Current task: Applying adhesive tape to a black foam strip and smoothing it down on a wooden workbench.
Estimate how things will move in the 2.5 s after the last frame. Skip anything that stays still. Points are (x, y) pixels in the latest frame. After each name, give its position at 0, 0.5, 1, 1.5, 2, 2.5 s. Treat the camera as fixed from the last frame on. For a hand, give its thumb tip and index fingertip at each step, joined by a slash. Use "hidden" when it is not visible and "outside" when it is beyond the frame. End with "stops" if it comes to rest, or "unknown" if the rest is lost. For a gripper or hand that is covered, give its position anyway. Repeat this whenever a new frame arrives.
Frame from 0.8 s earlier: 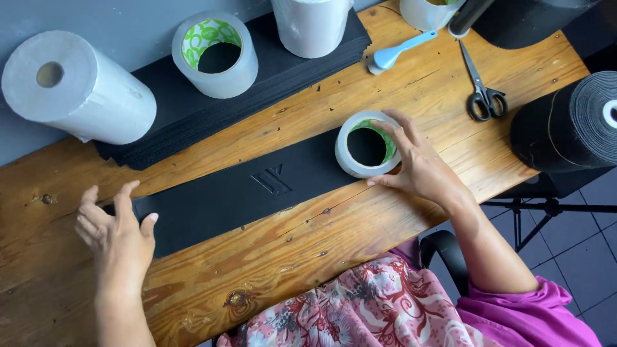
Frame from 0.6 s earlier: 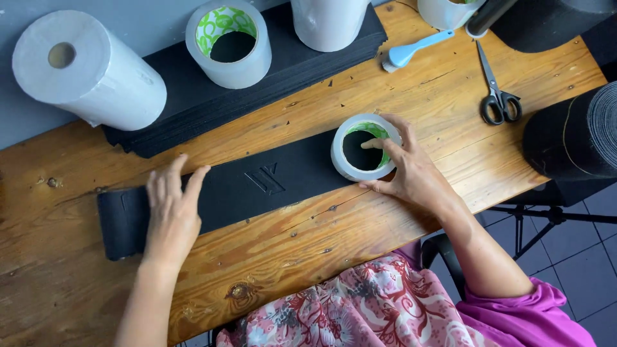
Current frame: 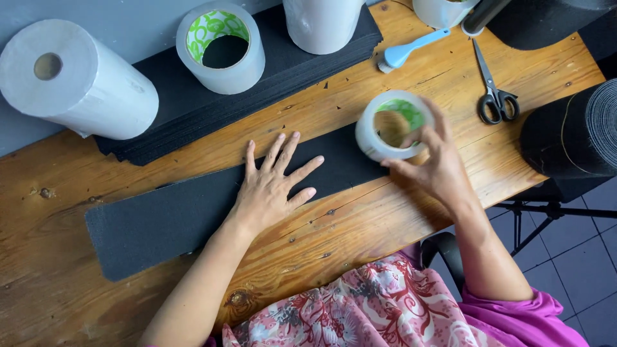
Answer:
clear tape roll with green core: (393, 126) (447, 116) stops
right hand: (384, 161)/(405, 143) (392, 153)/(397, 139) (373, 149)/(378, 124) (378, 141)/(382, 121) (368, 150)/(369, 140) (368, 153)/(371, 139)

